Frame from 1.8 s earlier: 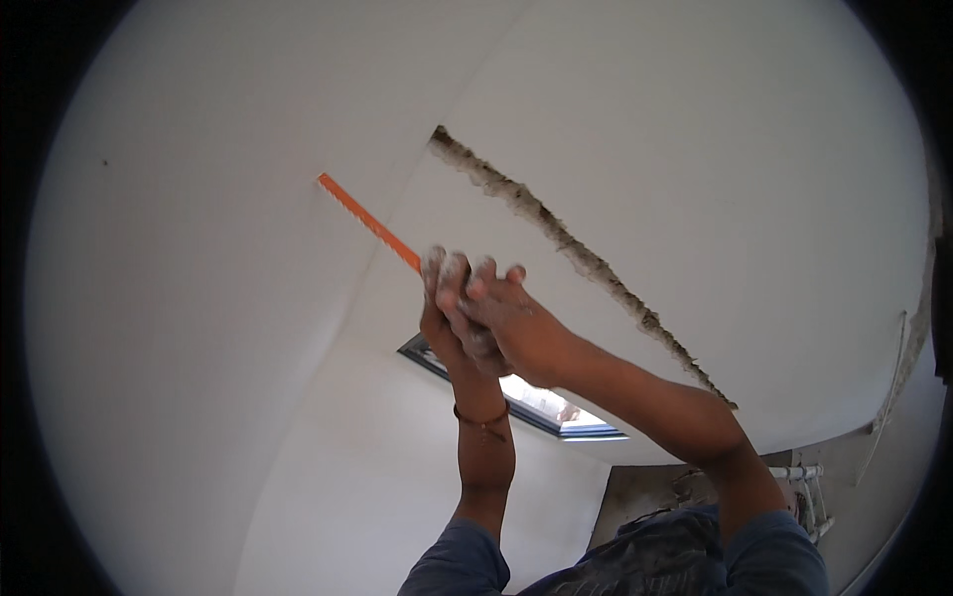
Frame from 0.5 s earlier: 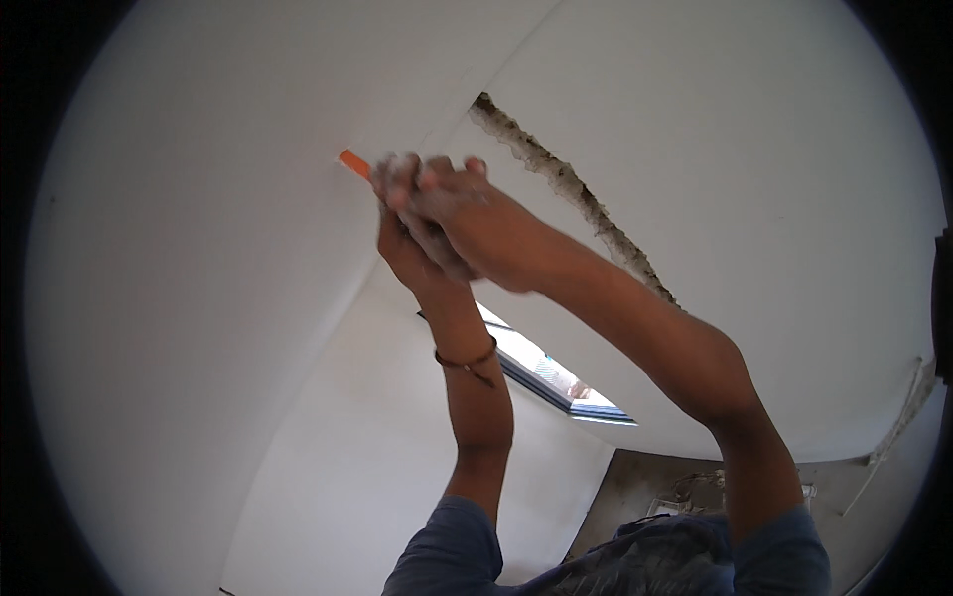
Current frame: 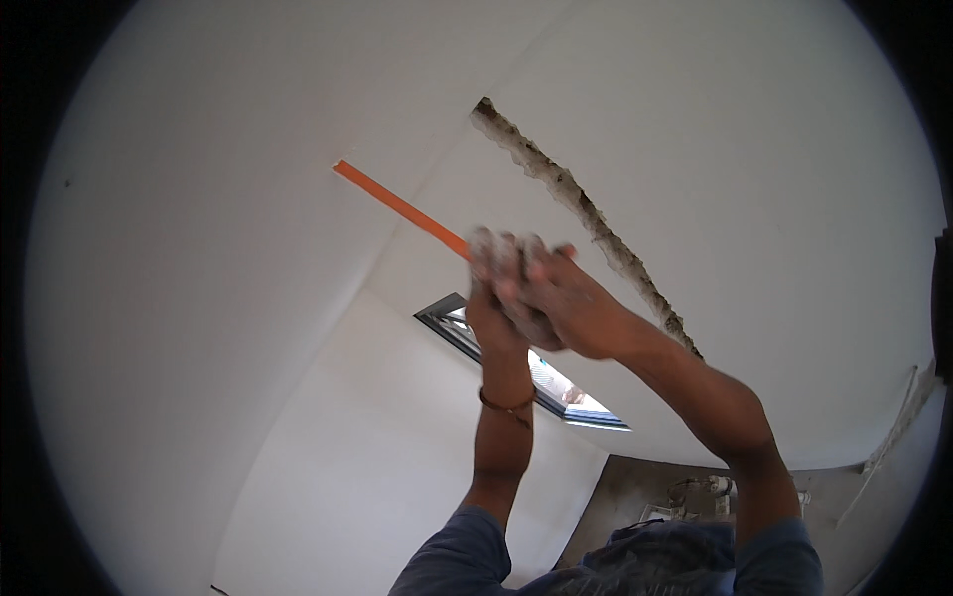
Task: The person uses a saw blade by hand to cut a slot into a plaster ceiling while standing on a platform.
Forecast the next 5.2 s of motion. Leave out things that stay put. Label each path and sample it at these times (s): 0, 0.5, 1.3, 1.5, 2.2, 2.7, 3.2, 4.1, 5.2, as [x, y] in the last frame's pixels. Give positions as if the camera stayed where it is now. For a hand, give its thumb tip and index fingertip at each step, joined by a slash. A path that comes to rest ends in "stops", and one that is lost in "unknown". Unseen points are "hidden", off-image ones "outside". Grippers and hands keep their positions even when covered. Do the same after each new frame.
orange hacksaw blade: [420, 221] [403, 230] [493, 313] [630, 372] [769, 453] [686, 439] [628, 430] [647, 452] hidden
left hand: [470, 258]/[488, 269] [469, 269]/[460, 288] [579, 380]/[592, 388] [652, 426]/[659, 414] [591, 551]/[589, 557] [677, 427]/[688, 427] [627, 431]/[632, 421] [532, 333]/[516, 309] [453, 185]/[453, 171]
right hand: [521, 290]/[508, 304] [492, 297]/[469, 290] [611, 400]/[592, 392] [688, 416]/[683, 412] [768, 495]/[771, 499] [722, 479]/[717, 490] [627, 392]/[621, 402] [640, 407]/[634, 424] [701, 418]/[693, 434]

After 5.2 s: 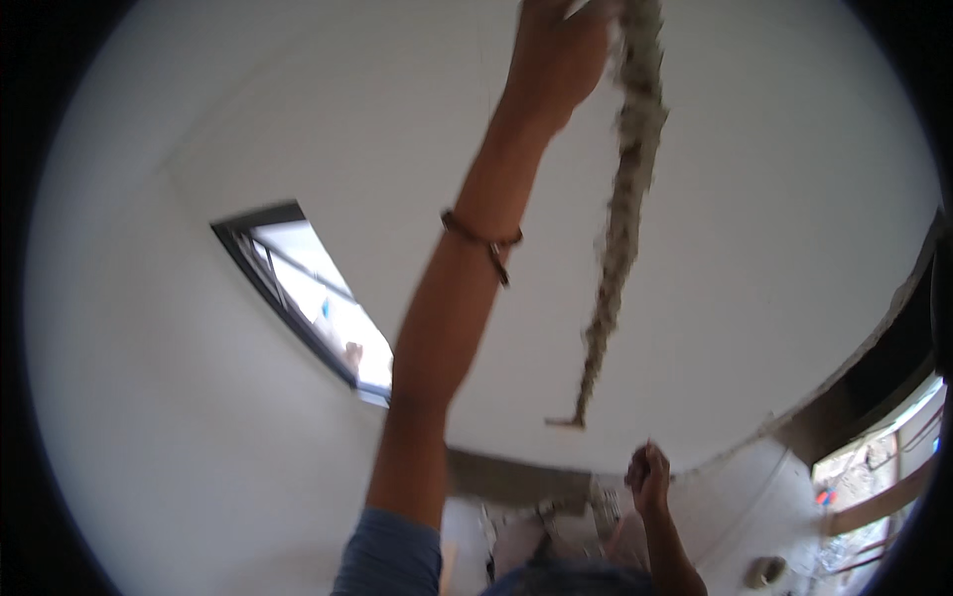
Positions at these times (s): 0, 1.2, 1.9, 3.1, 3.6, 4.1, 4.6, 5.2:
orange hacksaw blade: hidden [626, 470] [626, 480] [630, 498] [593, 479] [605, 482] hidden hidden
left hand: [598, 4]/outside [522, 507]/[529, 513] [521, 580]/[509, 584] [559, 563]/[551, 565] [563, 501]/[568, 508] [564, 488]/[577, 488] [571, 497]/[576, 504] [552, 417]/[554, 420]
right hand: [654, 442]/[640, 457] [567, 478]/[570, 478] [567, 480]/[573, 482] [575, 493]/[579, 496] [567, 476]/[573, 479] [561, 481]/[560, 480] [554, 482]/[555, 483] [560, 500]/[566, 481]

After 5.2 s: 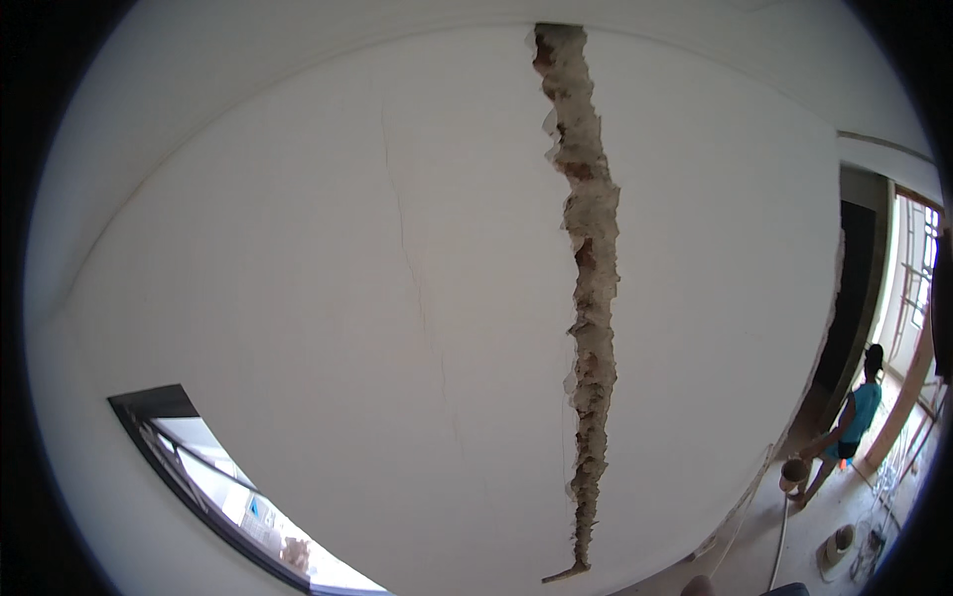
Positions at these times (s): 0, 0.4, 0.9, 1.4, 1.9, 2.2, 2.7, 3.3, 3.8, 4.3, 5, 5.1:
orange hacksaw blade: hidden hidden [656, 506] [620, 320] [536, 195] [542, 195] hidden hidden hidden hidden [631, 207] [627, 209]
left hand: [559, 579]/[562, 581] [548, 593]/[552, 589] [402, 441]/[376, 414] stops
right hand: outside outside [654, 520]/[658, 518] outside/[501, 11] outside outside unknown

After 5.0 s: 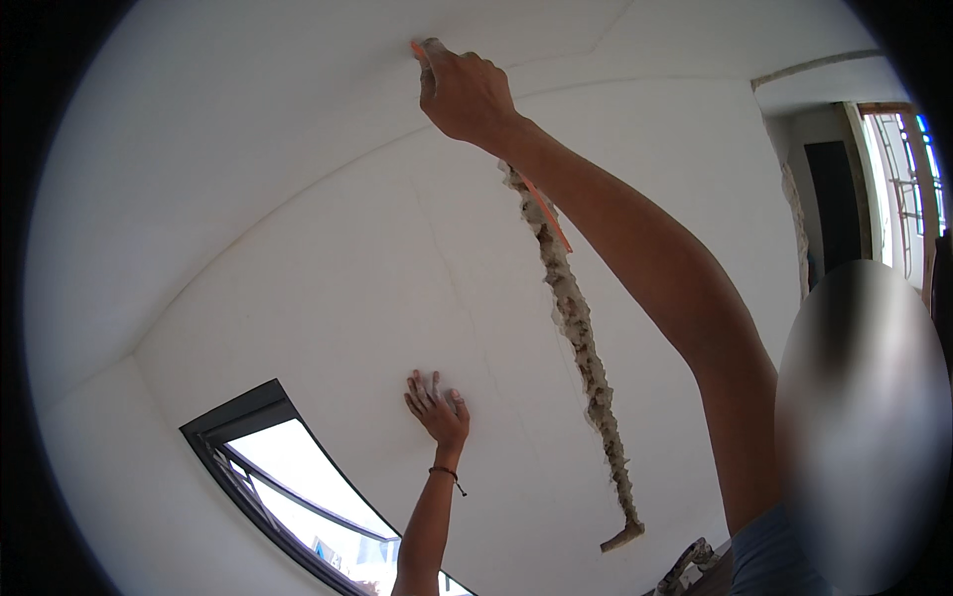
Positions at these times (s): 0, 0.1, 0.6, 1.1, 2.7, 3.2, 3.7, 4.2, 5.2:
orange hacksaw blade: [533, 191] [532, 192] [519, 188] [421, 55] [502, 170] [528, 154] [517, 155] [543, 145] [514, 113]
right hand: [432, 71]/[426, 54] [432, 69]/[427, 54] [431, 71]/[432, 57] [419, 89]/[426, 79] [423, 55]/[440, 57] [422, 54]/[441, 58] [426, 40]/[446, 44] [445, 43]/[462, 40] [443, 66]/[459, 66]

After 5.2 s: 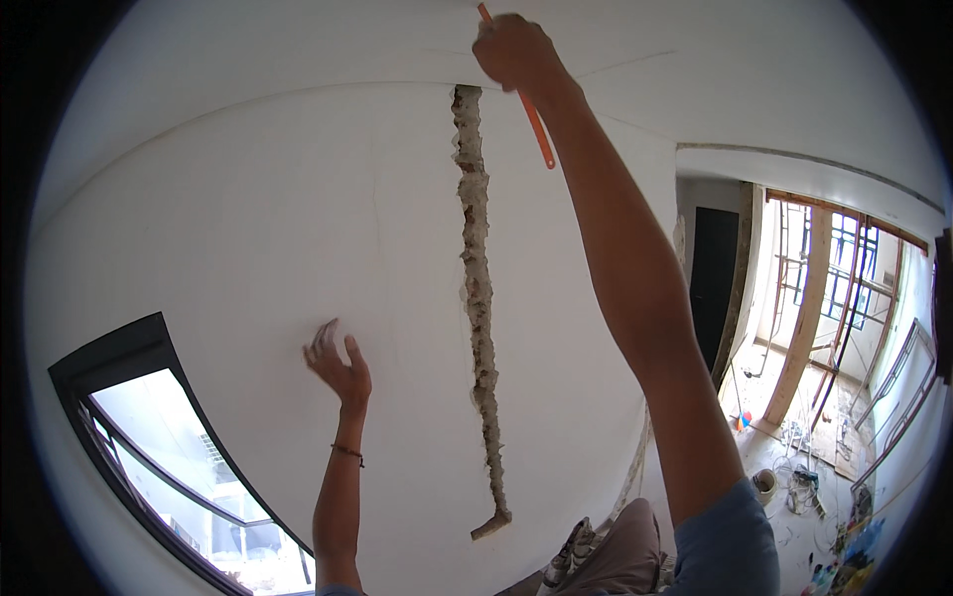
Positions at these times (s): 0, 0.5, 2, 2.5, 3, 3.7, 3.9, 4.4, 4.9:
orange hacksaw blade: [526, 101] [517, 33] hidden [495, 20] [505, 51] [482, 19] [465, 17] [477, 26] [488, 37]
left hand: [355, 332]/[347, 318] [519, 44]/[549, 41] [483, 3]/[498, 3] [503, 29]/[515, 21] [513, 66]/[529, 66] [487, 23]/[502, 22] [470, 22]/[486, 23] [489, 19]/[497, 16] [494, 45]/[509, 41]
right hand: [494, 36]/[500, 43] [535, 69]/[541, 74] [489, 27]/[497, 46] [512, 61]/[514, 50] [515, 96]/[523, 91] [496, 61]/[502, 53] [478, 58]/[483, 51] [478, 34]/[491, 55] [500, 75]/[506, 70]

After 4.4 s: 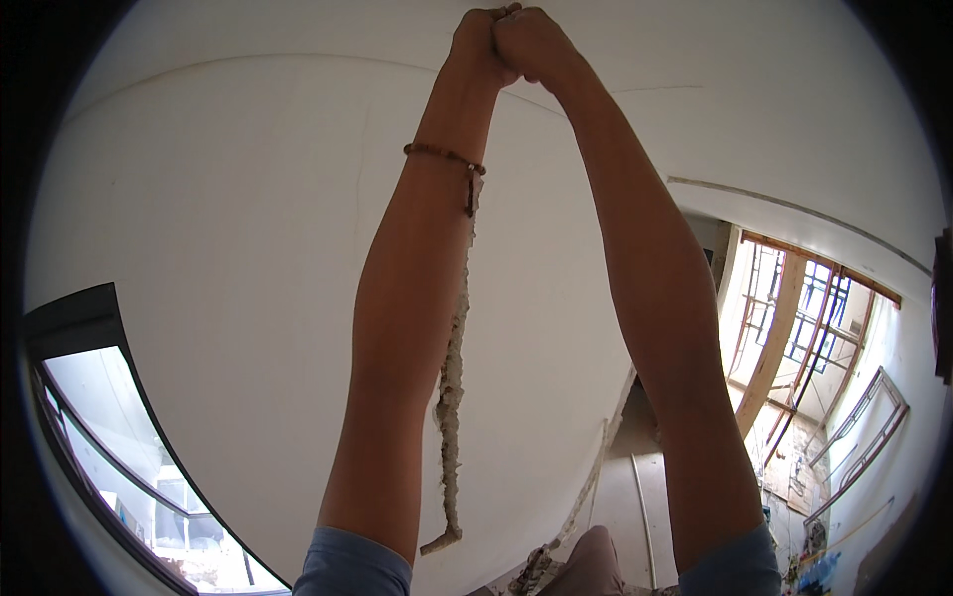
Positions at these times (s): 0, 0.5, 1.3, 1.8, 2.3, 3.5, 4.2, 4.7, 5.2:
orange hacksaw blade: [503, 20] [513, 33] hidden hidden [497, 48] [503, 75] [494, 70] [485, 71] [479, 48]
left hand: [517, 16]/[526, 14] [517, 43]/[533, 42] [497, 18]/[513, 23] [486, 14]/[500, 20] [499, 64]/[517, 64] [514, 107]/[535, 111] [499, 96]/[516, 96] [486, 98]/[504, 100] [478, 53]/[494, 59]
right hand: [503, 28]/[510, 53] [518, 74]/[524, 71] [499, 47]/[504, 55] [489, 45]/[496, 45] [502, 92]/[509, 89] [513, 141]/[518, 140] [492, 137]/[500, 127] [487, 131]/[489, 131] [472, 79]/[474, 81]

